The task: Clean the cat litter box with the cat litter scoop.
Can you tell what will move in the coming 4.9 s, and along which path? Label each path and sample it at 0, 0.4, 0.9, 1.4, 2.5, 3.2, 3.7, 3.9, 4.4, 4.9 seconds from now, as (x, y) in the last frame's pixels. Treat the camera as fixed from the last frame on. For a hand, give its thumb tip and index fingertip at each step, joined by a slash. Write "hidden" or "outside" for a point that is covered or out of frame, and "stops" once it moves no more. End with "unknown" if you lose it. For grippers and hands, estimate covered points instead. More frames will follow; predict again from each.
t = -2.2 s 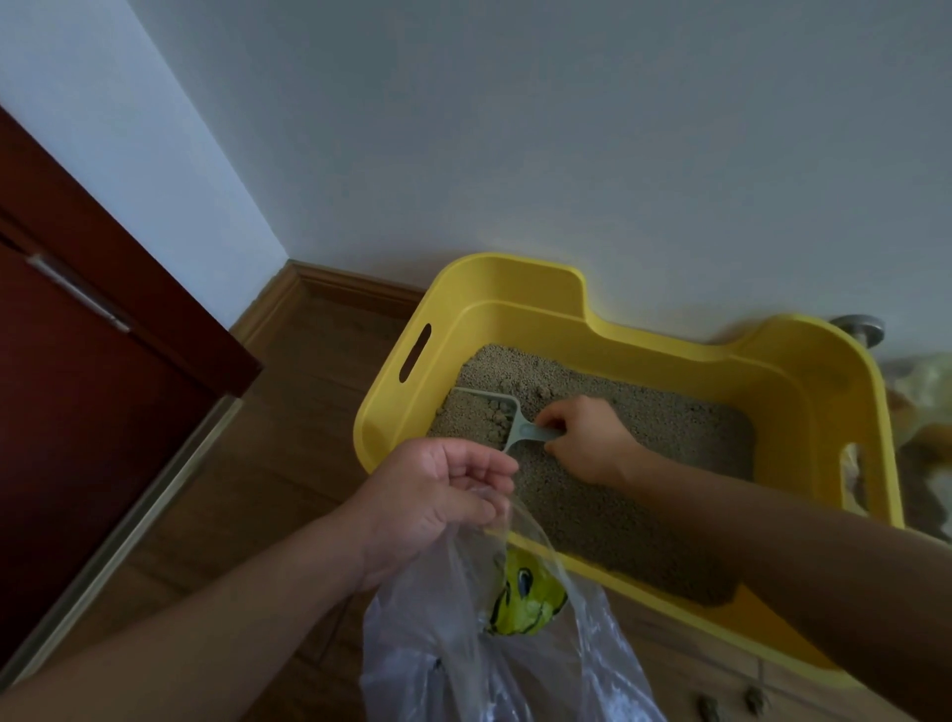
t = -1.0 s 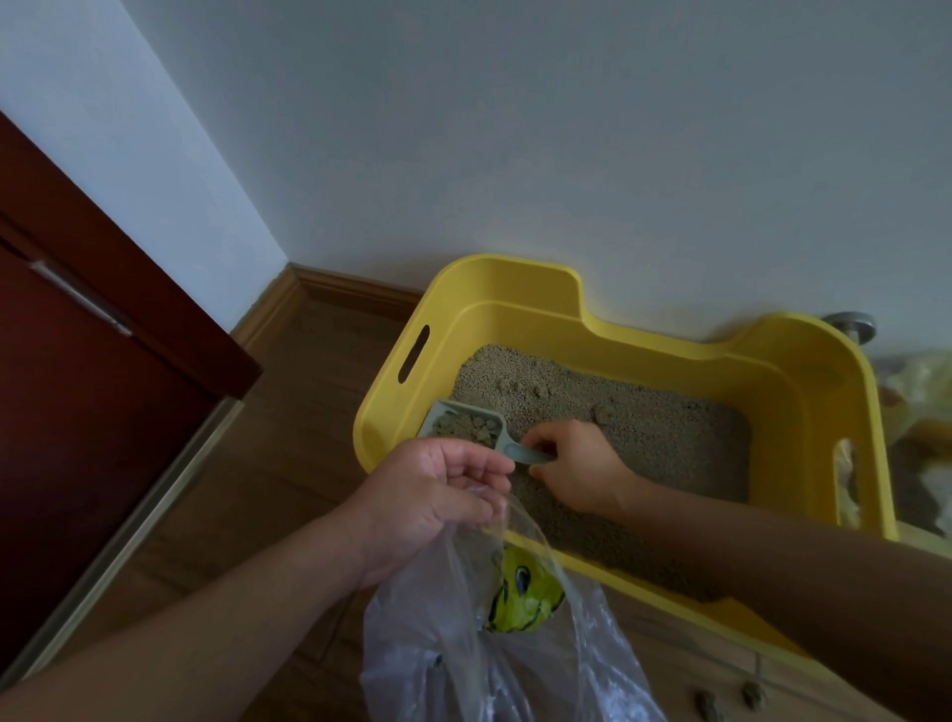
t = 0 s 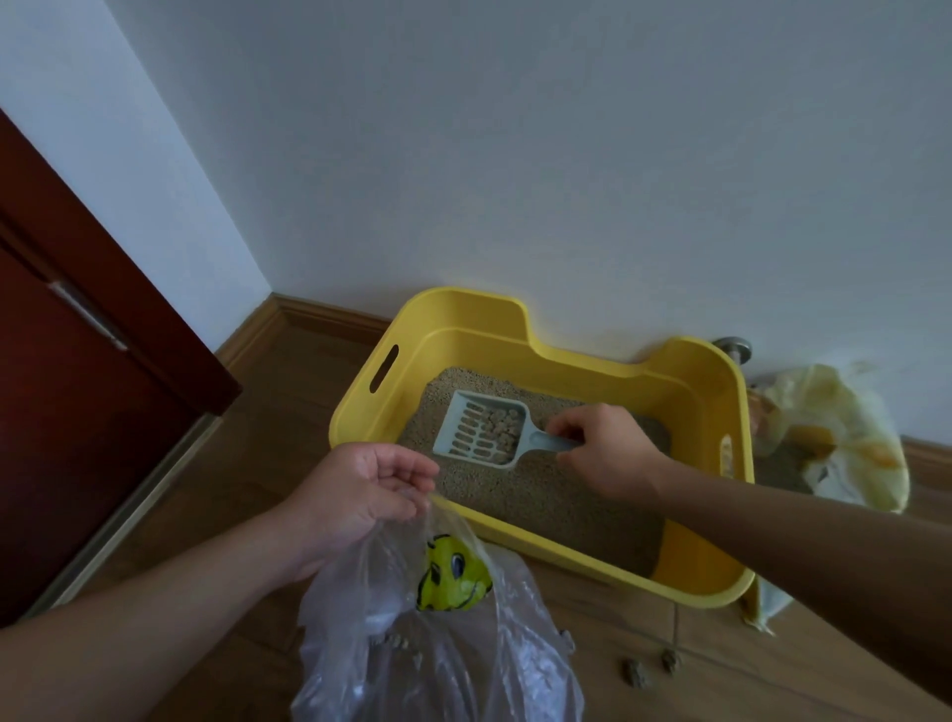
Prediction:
pale blue slotted litter scoop: (497, 432) (512, 443) (516, 507) (456, 656) (424, 633) (459, 589) (547, 481) (573, 468) (618, 453) (567, 429)
clear plastic bag with yellow smiley: (434, 625) (415, 662) (410, 700) outside (420, 719) (417, 691) (430, 673) (436, 665) (440, 628) (435, 593)
left hand: (410, 518)/(435, 479) (396, 521)/(417, 484) (389, 532)/(405, 491) (390, 529)/(408, 496) (390, 522)/(405, 492) (378, 523)/(398, 490) (403, 520)/(419, 480) (416, 514)/(429, 472) (437, 486)/(446, 452) (433, 485)/(444, 451)
right hand: (573, 450)/(550, 446) (593, 462)/(570, 450) (616, 513)/(589, 501) (560, 615)/(526, 621) (501, 576)/(489, 604) (570, 566)/(537, 555) (643, 484)/(615, 469) (666, 472)/(630, 462) (672, 455)/(666, 466) (609, 428)/(598, 434)

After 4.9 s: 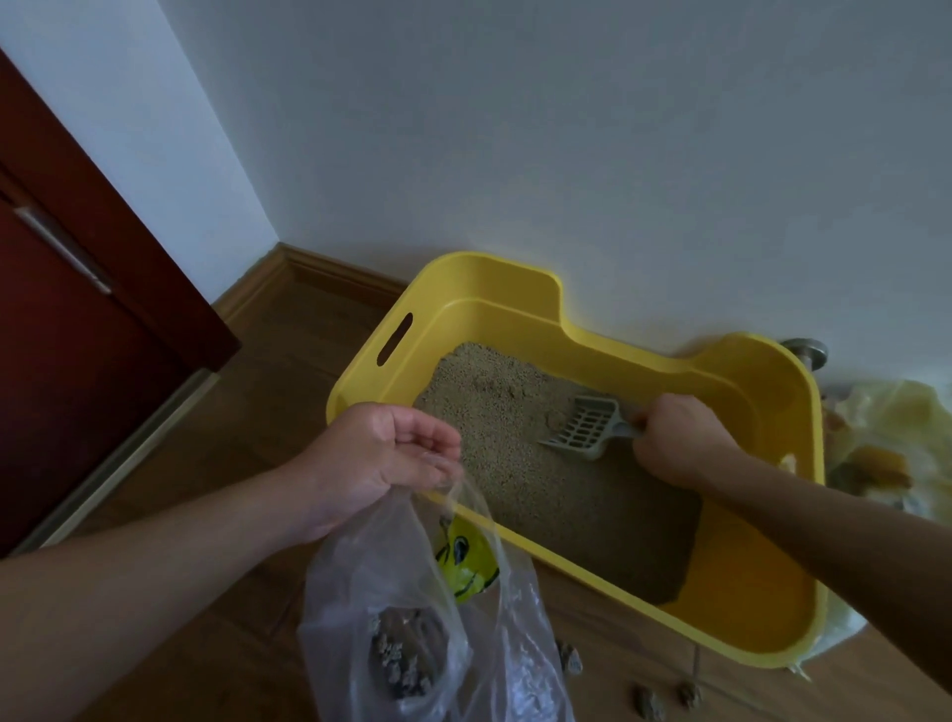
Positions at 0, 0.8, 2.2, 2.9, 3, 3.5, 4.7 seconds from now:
pale blue slotted litter scoop: (595, 426) (497, 389) (531, 398) (548, 418) (554, 415) (527, 504) (424, 657)
clear plastic bag with yellow smiley: (434, 613) (421, 574) (426, 622) (404, 670) (404, 675) outside outside
left hand: (442, 484)/(457, 445) (444, 487)/(459, 448) (419, 487)/(439, 450) (380, 513)/(401, 472) (378, 516)/(398, 473) (351, 526)/(378, 482) (366, 533)/(397, 486)
right hand: (645, 430)/(630, 435) (548, 390)/(525, 394) (611, 422)/(580, 410) (644, 449)/(607, 436) (647, 450)/(612, 433) (643, 533)/(606, 526) (517, 607)/(484, 598)

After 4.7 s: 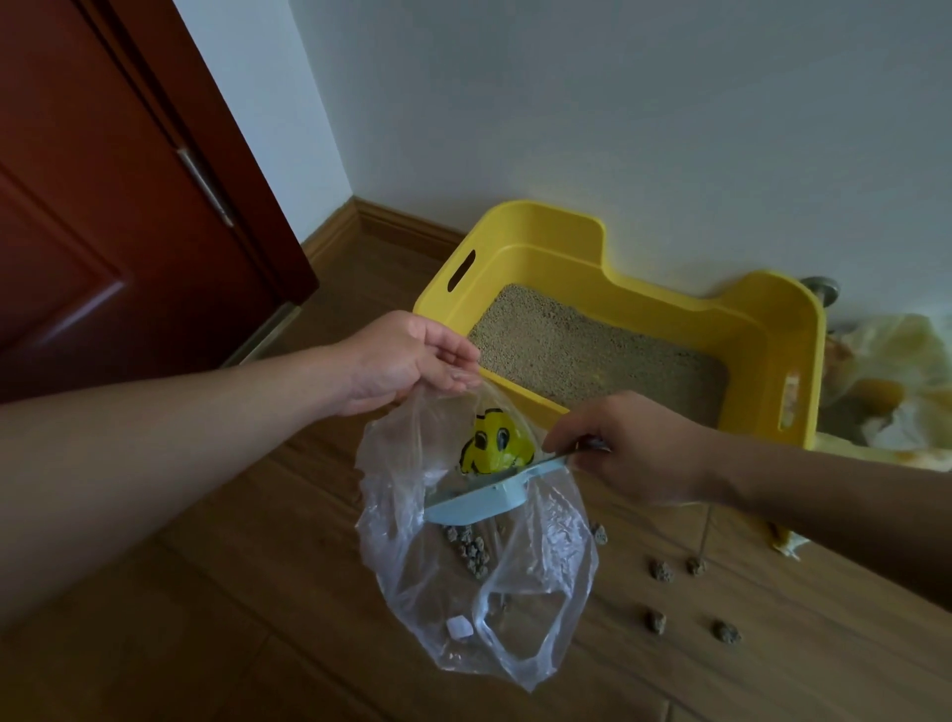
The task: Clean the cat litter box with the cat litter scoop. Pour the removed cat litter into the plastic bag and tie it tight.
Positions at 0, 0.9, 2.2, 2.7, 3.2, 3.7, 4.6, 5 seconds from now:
pale blue slotted litter scoop: (491, 493) (495, 446) (520, 329) (511, 332) stops
clear plastic bag with yellow smiley: (476, 536) (476, 526) (488, 462) (488, 457) (489, 469) (488, 509) (478, 526) (480, 537)
left hand: (453, 394)/(476, 363) (449, 388)/(472, 360) (472, 383)/(497, 357) (477, 382)/(497, 359) (476, 385)/(497, 360) (467, 391)/(489, 357) (494, 412)/(523, 380) (453, 512)/(494, 476)
right hand: (566, 450)/(540, 446) (584, 425)/(573, 436) (536, 351)/(543, 343) (512, 388)/(509, 371) (517, 377)/(519, 338) (539, 393)/(527, 341) (526, 567)/(489, 508) (563, 535)/(553, 526)

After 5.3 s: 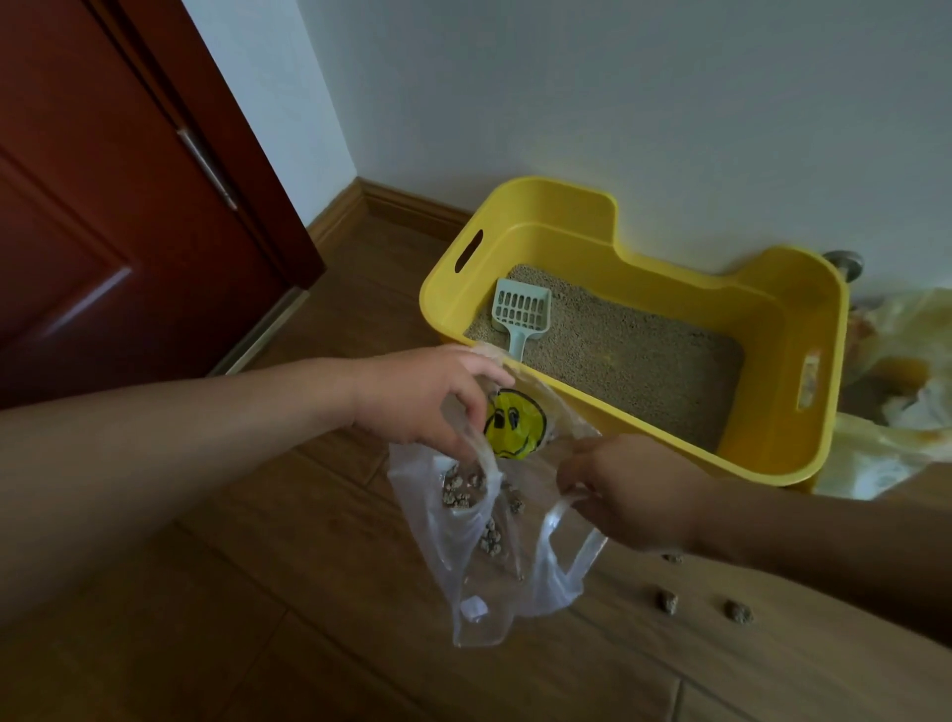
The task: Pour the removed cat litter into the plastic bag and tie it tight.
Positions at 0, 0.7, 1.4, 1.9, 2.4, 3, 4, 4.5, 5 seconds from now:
clear plastic bag with yellow smiley: (498, 503) (502, 473) (536, 443) (534, 410) (549, 416) (552, 430) (561, 435) (544, 420) (527, 401)
left hand: (477, 460)/(473, 447) (522, 418)/(524, 390) (557, 289)/(566, 292) (545, 280)/(537, 300) (542, 284)/(540, 309) (557, 325)/(560, 294) (533, 343)/(523, 341) (543, 335)/(499, 320) (558, 317)/(505, 306)
right hand: (571, 489)/(562, 494) (548, 383)/(548, 405) (566, 326)/(528, 346) (561, 298)/(549, 329) (556, 281)/(542, 326) (536, 349)/(535, 371) (558, 289)/(577, 313) (569, 348)/(573, 320) (565, 287)/(551, 337)

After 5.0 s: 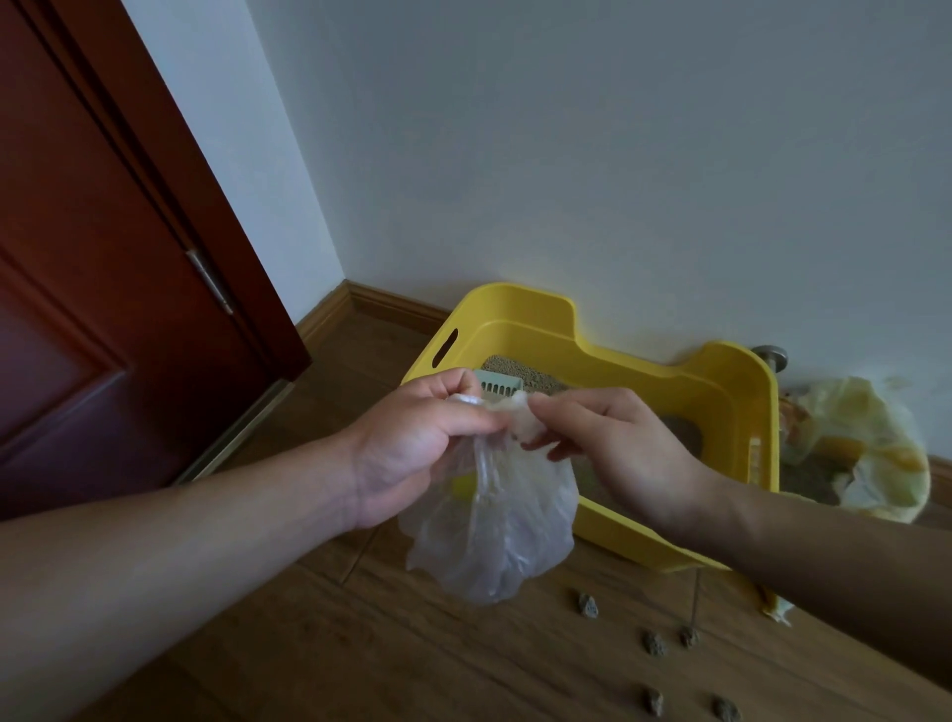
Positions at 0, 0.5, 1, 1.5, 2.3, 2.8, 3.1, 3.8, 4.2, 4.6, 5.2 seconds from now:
clear plastic bag with yellow smiley: (491, 499) (477, 451) (444, 474) (433, 477) (439, 487) (464, 521) (455, 519) (468, 518) (468, 518) (466, 508) (469, 352)
left hand: (515, 422)/(469, 415) (441, 314)/(408, 349) (352, 374)/(327, 401) (331, 387)/(308, 411) (447, 365)/(429, 360) (506, 389)/(484, 379) (510, 369)/(510, 376) (484, 375)/(480, 378) (498, 381)/(479, 382) (500, 380)/(476, 378) (493, 452)/(448, 323)
right hand: (519, 397)/(510, 439) (524, 355)/(532, 381) (579, 383)/(597, 411) (606, 390)/(617, 413) (550, 348)/(557, 345) (509, 369)/(510, 364) (475, 416)/(487, 359) (517, 414)/(506, 369) (510, 400)/(500, 352) (490, 392)/(475, 341) (502, 193)/(471, 163)

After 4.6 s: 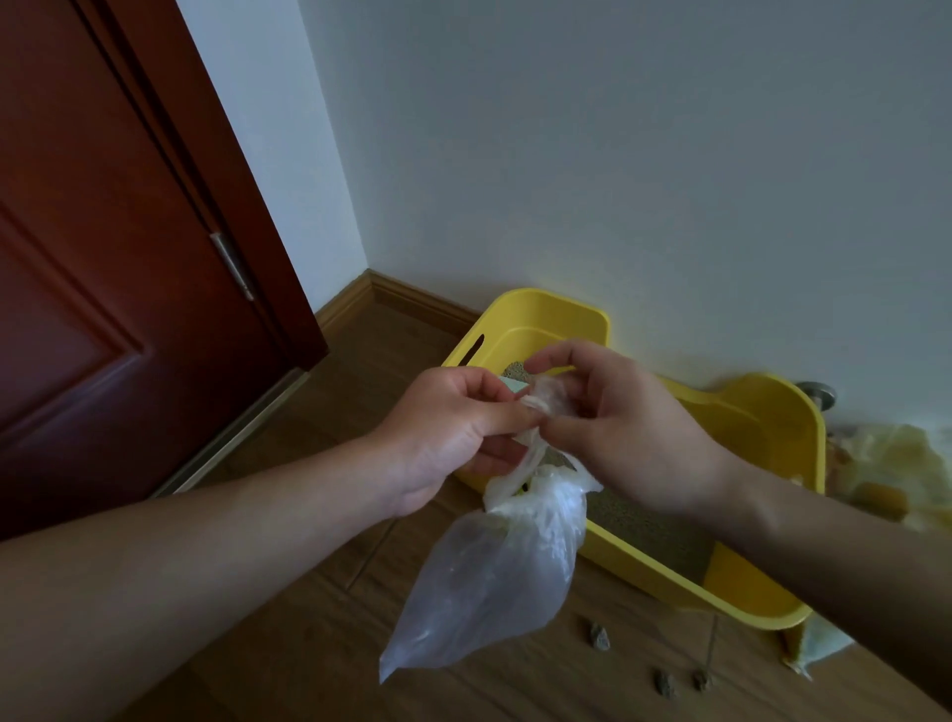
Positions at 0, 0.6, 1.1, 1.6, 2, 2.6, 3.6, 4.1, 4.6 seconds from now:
clear plastic bag with yellow smiley: (497, 554) (532, 407) hidden hidden hidden hidden hidden hidden hidden
left hand: (541, 413)/(516, 410) (549, 524)/(497, 355) unknown
right hand: (532, 428)/(518, 370) (583, 224)/(552, 188) unknown

